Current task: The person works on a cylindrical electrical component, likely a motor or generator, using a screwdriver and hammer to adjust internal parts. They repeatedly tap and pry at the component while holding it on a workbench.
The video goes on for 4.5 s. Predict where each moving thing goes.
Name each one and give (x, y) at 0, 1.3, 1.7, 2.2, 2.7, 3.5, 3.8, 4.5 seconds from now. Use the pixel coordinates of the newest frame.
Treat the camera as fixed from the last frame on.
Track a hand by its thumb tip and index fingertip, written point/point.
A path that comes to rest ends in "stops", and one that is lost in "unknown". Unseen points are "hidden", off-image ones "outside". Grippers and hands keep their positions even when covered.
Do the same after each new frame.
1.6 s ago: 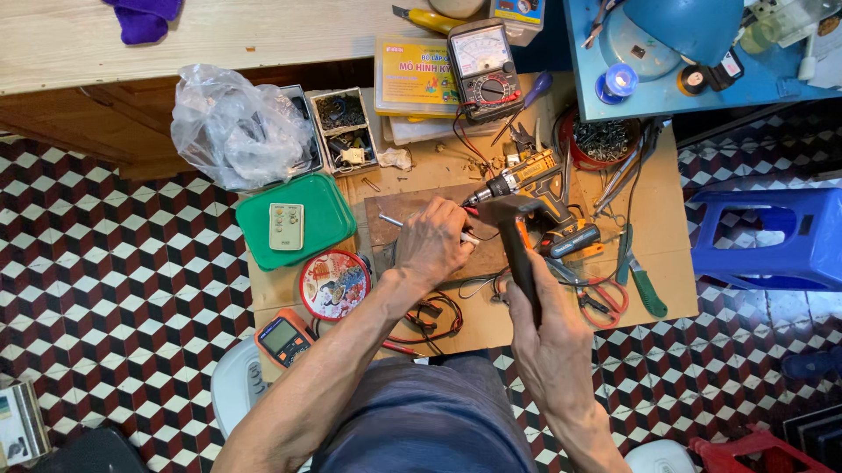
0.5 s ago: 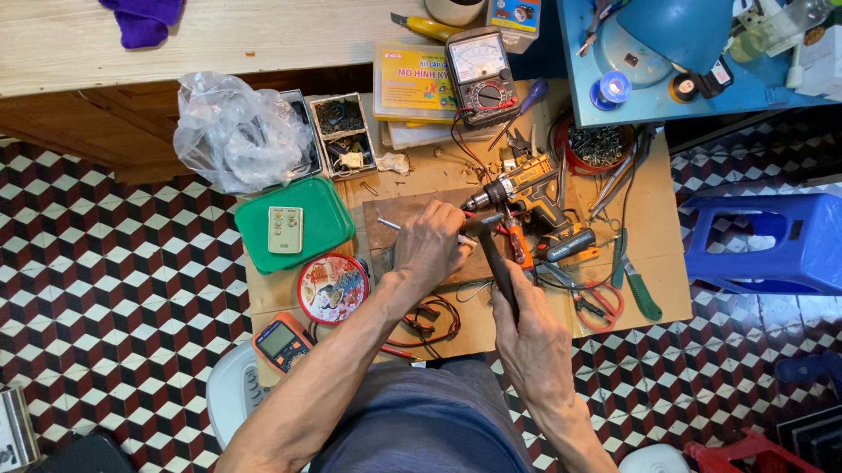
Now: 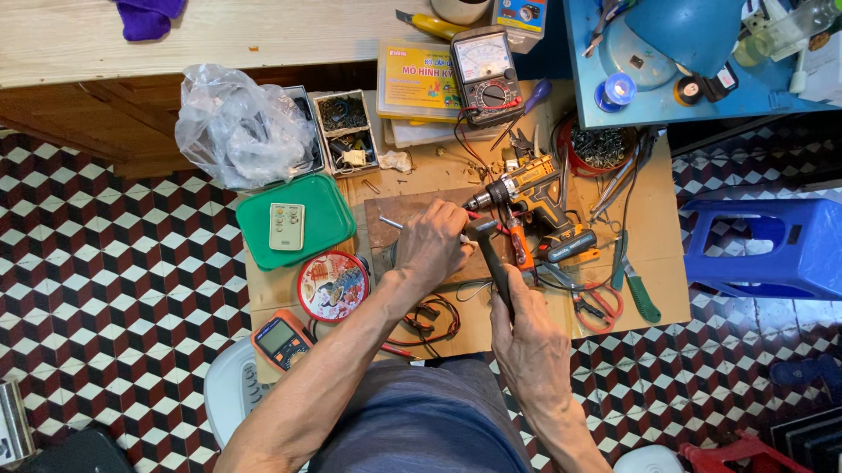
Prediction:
hammer with dark handle: (496, 267) (581, 272) (525, 255) (505, 263) (509, 259) (497, 265) (569, 249) (509, 264)
right hand: (498, 298)/(509, 264) (556, 317)/(572, 287) (521, 293)/(540, 260) (503, 294)/(519, 261) (506, 292)/(522, 259) (497, 297)/(510, 264) (553, 306)/(590, 264) (506, 294)/(520, 263)

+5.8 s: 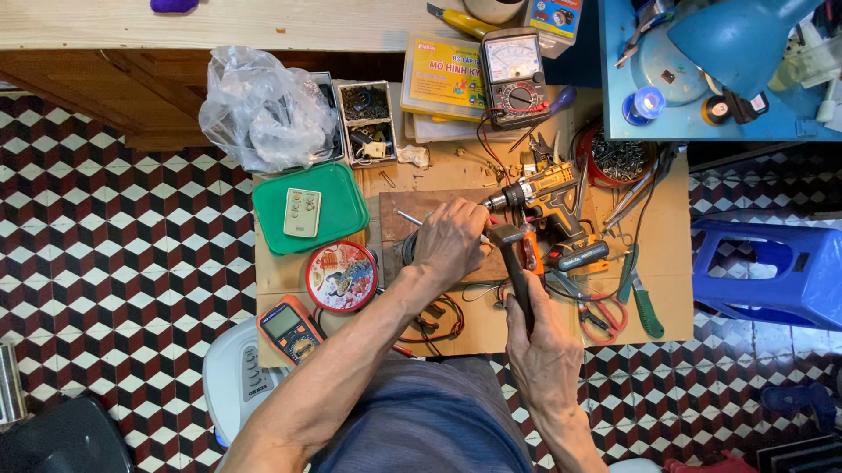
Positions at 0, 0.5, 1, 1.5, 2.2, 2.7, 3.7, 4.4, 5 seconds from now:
hammer with dark handle: (514, 271) (514, 271) (629, 353) (563, 291) stops
left hand: (483, 242)/(479, 225) (484, 242)/(478, 227) (484, 237)/(477, 227) (480, 237)/(477, 229) (464, 259)/(462, 241) (495, 266)/(483, 196) (453, 241)/(435, 231) (455, 240)/(419, 223) (454, 238)/(428, 225)
right hand: (511, 302)/(528, 268) (512, 302)/(530, 269) (560, 310)/(593, 281) (552, 319)/(566, 295) (480, 259)/(473, 238) (480, 266)/(467, 242) (500, 237)/(501, 223) (516, 244)/(526, 240) (509, 257)/(519, 240)

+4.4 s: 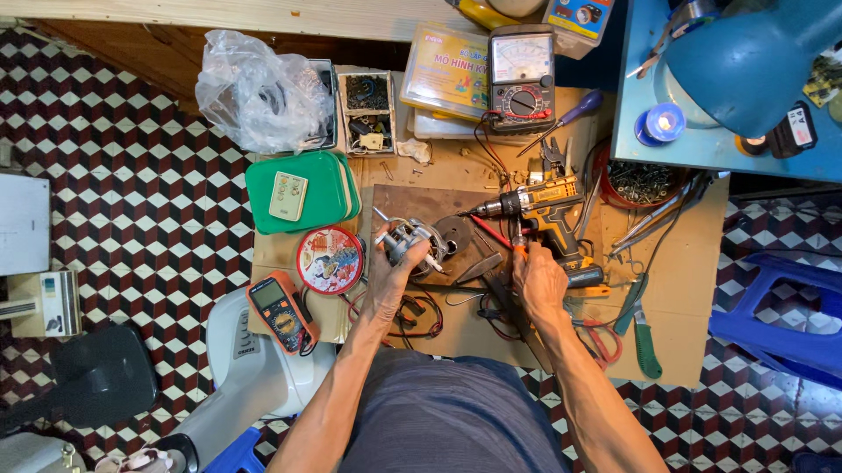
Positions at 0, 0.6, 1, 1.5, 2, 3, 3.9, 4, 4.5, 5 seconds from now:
metal fan motor with shaft: (409, 243) (411, 245) (404, 248) (414, 237) (411, 232) (388, 227) (403, 224) (410, 230) (417, 230) (418, 231)
orange-handled screwdriver: (518, 247) (514, 248) (541, 272) (506, 288) (491, 282) (491, 278) (513, 290) (503, 293) (467, 280) (461, 273)
left hand: (421, 247)/(399, 221) (421, 244)/(407, 225) (416, 243)/(407, 231) (430, 237)/(412, 215) (424, 232)/(411, 211) (395, 222)/(384, 199) (420, 229)/(411, 218) (432, 239)/(411, 213) (437, 235)/(412, 205) (437, 235)/(412, 205)
right hand: (513, 254)/(526, 251) (508, 265)/(523, 250) (536, 273)/(545, 251) (514, 302)/(516, 281) (495, 292)/(502, 271) (490, 287)/(499, 266) (514, 311)/(528, 286) (506, 315)/(519, 290) (471, 298)/(481, 278) (466, 293)/(475, 273)

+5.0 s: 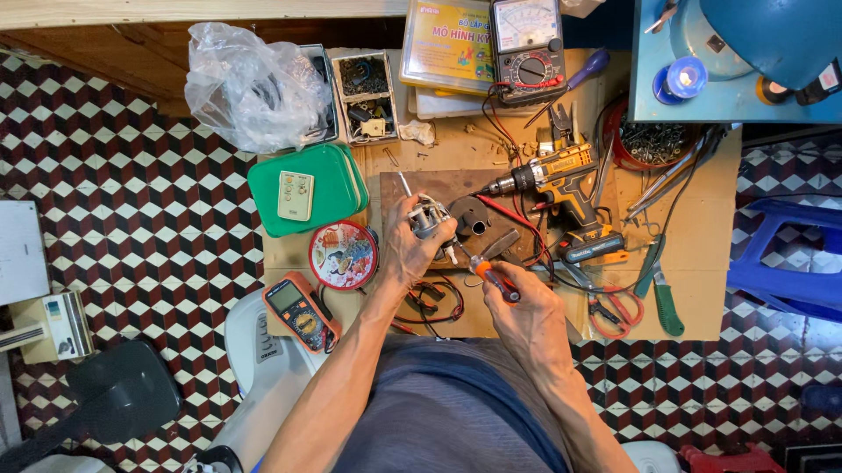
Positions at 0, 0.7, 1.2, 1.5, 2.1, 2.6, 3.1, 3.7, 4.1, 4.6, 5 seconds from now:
metal fan motor with shaft: (430, 222) (428, 221) (428, 223) (422, 219) (416, 218) (414, 212) (410, 219) (418, 221) (420, 221) (414, 221) (413, 225)
orange-handled screwdriver: (484, 269) (477, 267) (475, 255) (463, 262) (466, 259) (469, 268) (452, 270) (444, 257) (447, 259) (443, 263) (441, 264)
left hand: (451, 226)/(420, 195) (449, 225)/(418, 194) (451, 227)/(423, 206) (449, 226)/(424, 196) (443, 234)/(428, 197) (440, 230)/(422, 192) (435, 236)/(419, 195) (430, 230)/(419, 197) (435, 228)/(421, 195) (429, 232)/(418, 197) (427, 236)/(417, 198)
right hand: (489, 284)/(495, 262) (480, 279)/(488, 261) (478, 253)/(488, 247) (467, 272)/(465, 275) (469, 252)/(465, 254) (470, 272)/(482, 268) (451, 275)/(466, 268) (438, 268)/(456, 254) (443, 266)/(461, 255) (438, 273)/(455, 257) (437, 273)/(454, 256)

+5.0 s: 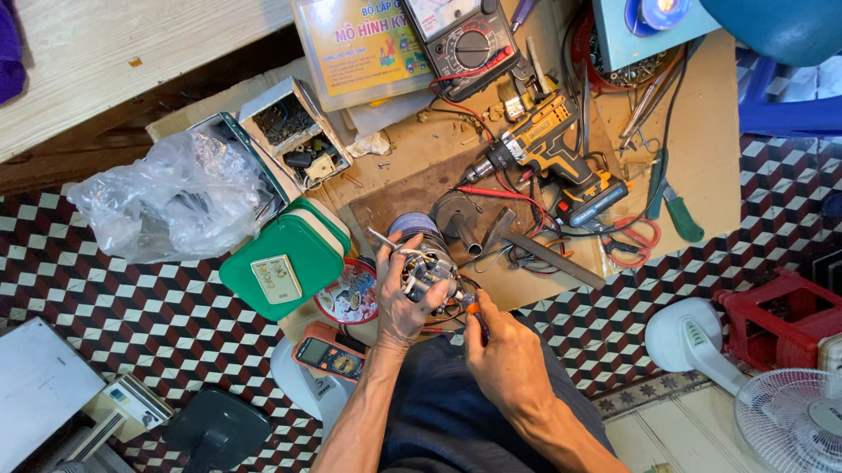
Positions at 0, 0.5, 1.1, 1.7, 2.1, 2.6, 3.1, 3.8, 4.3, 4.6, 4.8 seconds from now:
metal fan motor with shaft: (426, 275) (426, 277) (425, 279) (416, 278) (413, 277) (414, 274) (413, 274) (415, 269) (426, 262) (422, 259) (420, 258)
orange-handled screwdriver: (471, 306) (471, 310) (476, 310) (527, 296) (490, 300) (486, 295) (482, 289) (467, 289) (474, 271) (460, 260) (462, 264)
left hand: (446, 286)/(417, 237) (447, 284)/(416, 234) (446, 284)/(415, 238) (428, 287)/(374, 250) (423, 287)/(375, 243) (429, 282)/(385, 241) (428, 284)/(385, 240) (423, 277)/(391, 235) (433, 271)/(401, 227) stops
right hand: (472, 320)/(480, 291) (471, 319)/(478, 291) (470, 306)/(478, 292) (549, 315)/(534, 276) (504, 311)/(491, 281) (499, 307)/(489, 273) (499, 302)/(486, 278) (468, 304)/(470, 277) (477, 289)/(474, 257) (470, 284)/(475, 254) (467, 290)/(467, 256)

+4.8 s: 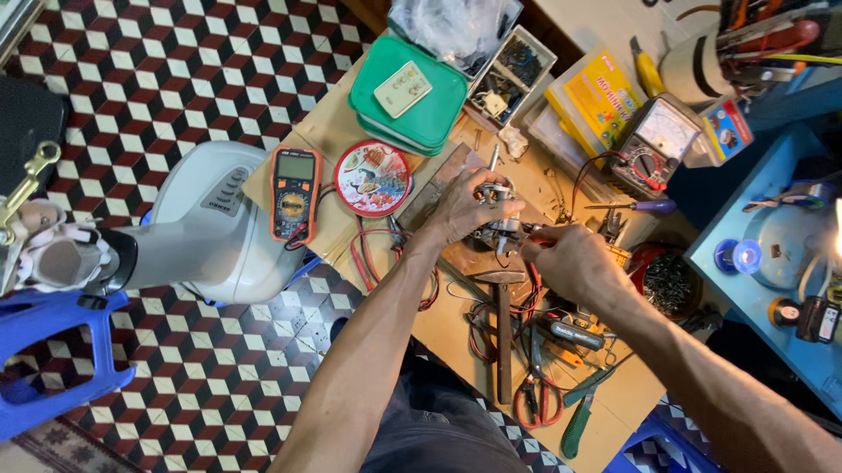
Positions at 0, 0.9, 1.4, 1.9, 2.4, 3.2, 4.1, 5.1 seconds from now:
metal fan motor with shaft: (496, 210) (508, 244) (507, 229) (502, 226) (498, 224) (496, 224) (489, 232) (501, 224)
orange-handled screwdriver: (534, 236) (557, 279) (572, 279) (558, 246) (563, 238) (563, 236) (523, 265) (538, 266)
left hand: (517, 213)/(503, 190) (471, 253)/(545, 238) (493, 258)/(523, 211) (492, 261)/(518, 201) (490, 261)/(517, 201) (488, 260)/(518, 206) (466, 249)/(523, 230) (530, 219)/(488, 184)
right hand: (522, 251)/(530, 242) (554, 297)/(563, 274) (577, 290)/(580, 281) (565, 252)/(567, 250) (570, 241)/(572, 240) (565, 242)/(568, 237) (532, 267)/(525, 269) (545, 265)/(534, 266)

